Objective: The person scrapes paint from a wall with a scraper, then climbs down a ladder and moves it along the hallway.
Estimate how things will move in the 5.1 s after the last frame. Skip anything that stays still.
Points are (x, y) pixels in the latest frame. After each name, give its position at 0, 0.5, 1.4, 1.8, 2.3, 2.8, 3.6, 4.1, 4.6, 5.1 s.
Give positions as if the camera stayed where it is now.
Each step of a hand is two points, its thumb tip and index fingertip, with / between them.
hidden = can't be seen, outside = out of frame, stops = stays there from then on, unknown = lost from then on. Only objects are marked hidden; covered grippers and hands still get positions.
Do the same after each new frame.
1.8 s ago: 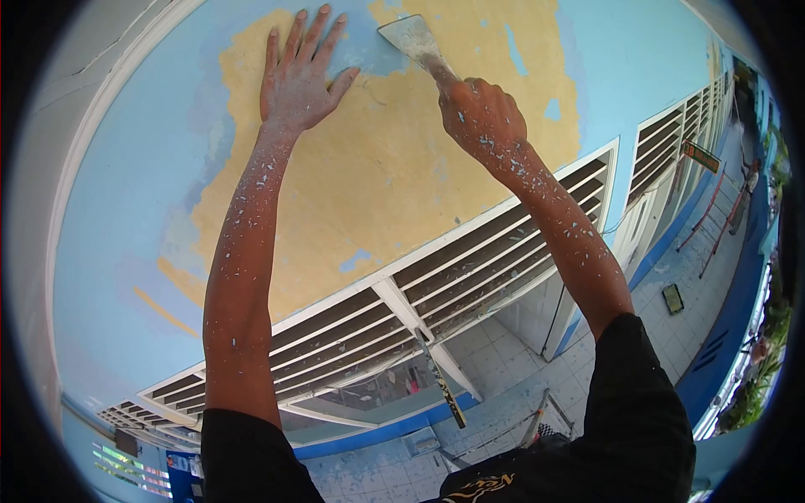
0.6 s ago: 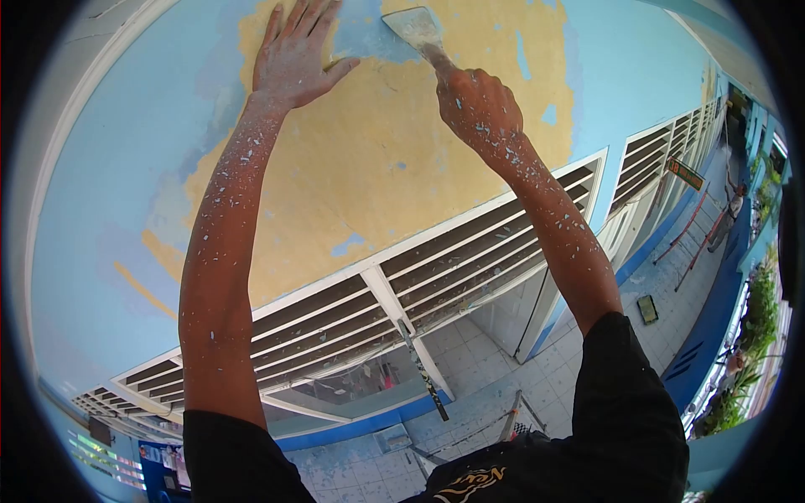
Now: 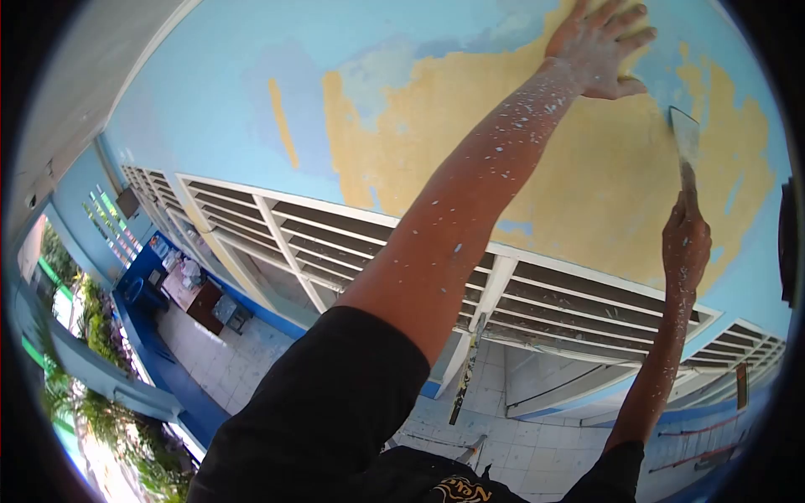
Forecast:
metal paint scraper: (687, 148) (681, 178) (702, 146) (699, 121) (704, 143) (699, 127) (707, 103) (719, 89) (715, 89) (707, 111)
right hand: (681, 202)/(688, 182) (681, 196)/(684, 186) (691, 189)/(701, 160) (691, 168)/(700, 132) (693, 189)/(704, 157) (694, 179)/(699, 147) (710, 143)/(711, 115) (724, 125)/(723, 104) (713, 140)/(716, 111) (705, 166)/(707, 139)

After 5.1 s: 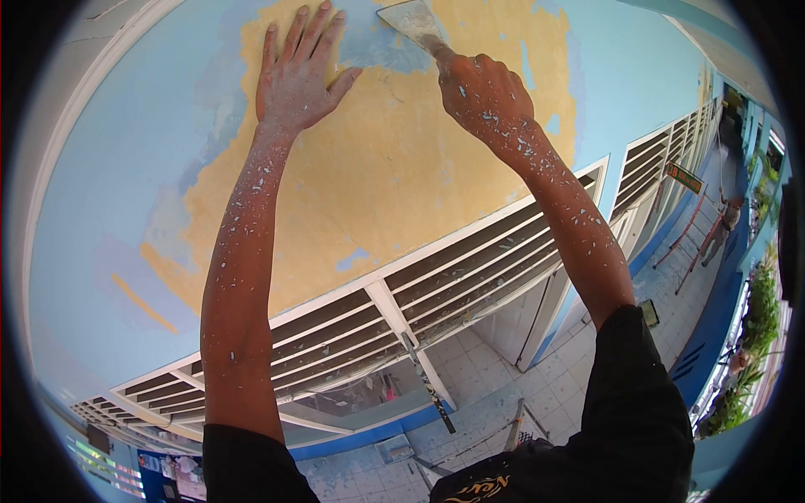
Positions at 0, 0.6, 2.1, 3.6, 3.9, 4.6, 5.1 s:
metal paint scraper: (421, 30) (420, 15) (595, 409) (584, 113) (586, 108) (574, 107) (574, 66)
right hand: (453, 77)/(441, 52) (441, 42)/(430, 16) (596, 420)/(594, 430) (575, 133)/(578, 128) (581, 129)/(582, 129) (571, 130)/(576, 123) (572, 89)/(576, 85)

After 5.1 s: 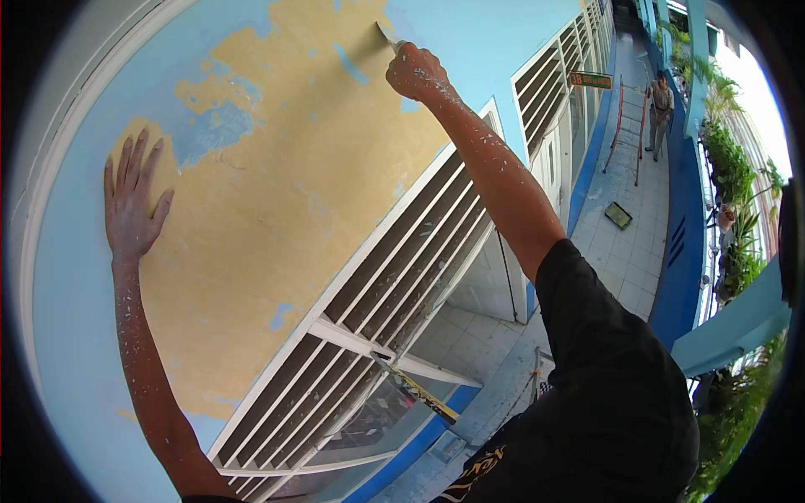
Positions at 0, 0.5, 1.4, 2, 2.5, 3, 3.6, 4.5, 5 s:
metal paint scraper: (391, 40) (392, 18) (228, 112) (212, 171) (182, 138) (212, 172) (200, 191) (180, 179) (192, 188)
left hand: (158, 191)/(156, 141) (160, 190)/(157, 141) (172, 175)/(146, 135) (157, 174)/(131, 141) (156, 173)/(134, 141) unknown
right hand: (397, 64)/(404, 56) (394, 38)/(399, 29) (269, 152)/(242, 118) (268, 209)/(232, 178) (226, 168)/(198, 142) (264, 206)/(234, 179) (255, 222)/(221, 198) (231, 208)/(202, 185) (237, 213)/(211, 188)

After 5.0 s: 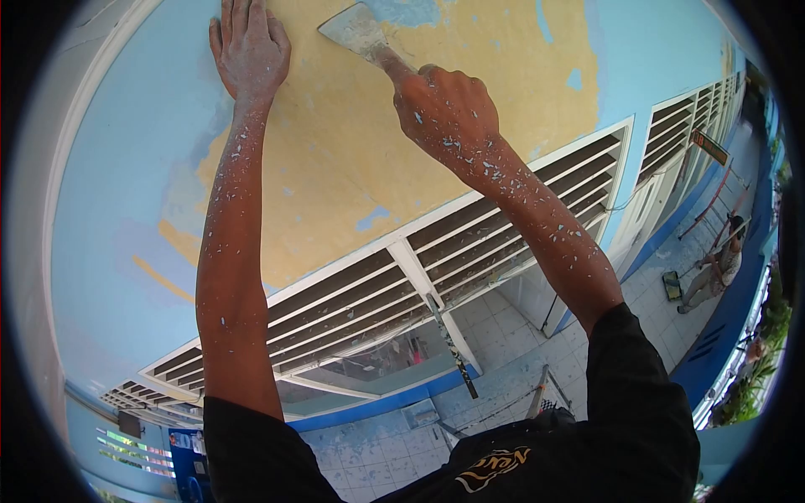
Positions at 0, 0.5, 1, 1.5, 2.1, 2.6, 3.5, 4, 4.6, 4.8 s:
metal paint scraper: (366, 40) (370, 24) (398, 60) (371, 32) (358, 49) (612, 275) (596, 422) (595, 375) (574, 253) (511, 108)
left hand: (269, 10)/outside (273, 13)/outside (273, 11)/outside (277, 13)/outside (274, 12)/outside (311, 6)/outside (489, 74)/(508, 35) (395, 49)/outside (353, 119)/(333, 40) (316, 174)/(275, 93)
right hand: (407, 88)/(389, 50) (411, 81)/(399, 49) (432, 116)/(420, 75) (410, 90)/(392, 48) (399, 101)/(385, 71) (619, 295)/(619, 283) (596, 422)/(592, 426) (588, 432)/(588, 433) (584, 293)/(586, 268) (538, 155)/(531, 118)

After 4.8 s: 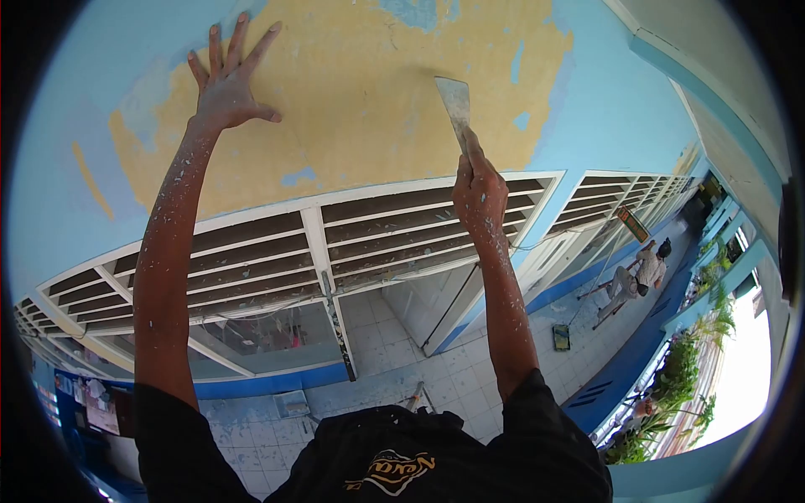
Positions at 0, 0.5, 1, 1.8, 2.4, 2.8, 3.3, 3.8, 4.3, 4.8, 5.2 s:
metal paint scraper: (459, 116) (439, 67) (449, 21) (389, 399) (379, 416) (372, 415) (368, 414) (367, 414) (365, 416) stops
right hand: (467, 160)/(472, 129) (443, 111)/(447, 87) (451, 66)/(456, 41) (402, 414)/(395, 405) (382, 434)/(381, 422) stops

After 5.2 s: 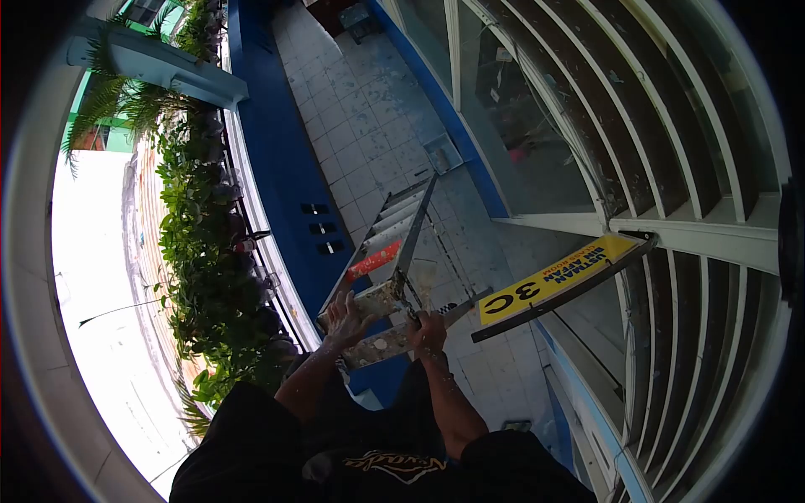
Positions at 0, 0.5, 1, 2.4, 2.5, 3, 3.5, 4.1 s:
left hand: (376, 318)/(350, 293) (372, 327)/(350, 296) (371, 329)/(348, 299) (372, 329)/(347, 304) (375, 329)/(348, 301) (362, 343)/(336, 324) (370, 352)/(343, 333) (377, 359)/(360, 344)
right hand: (411, 320)/(418, 317) (409, 320)/(418, 317) (406, 313)/(415, 299) (407, 316)/(419, 302) stops

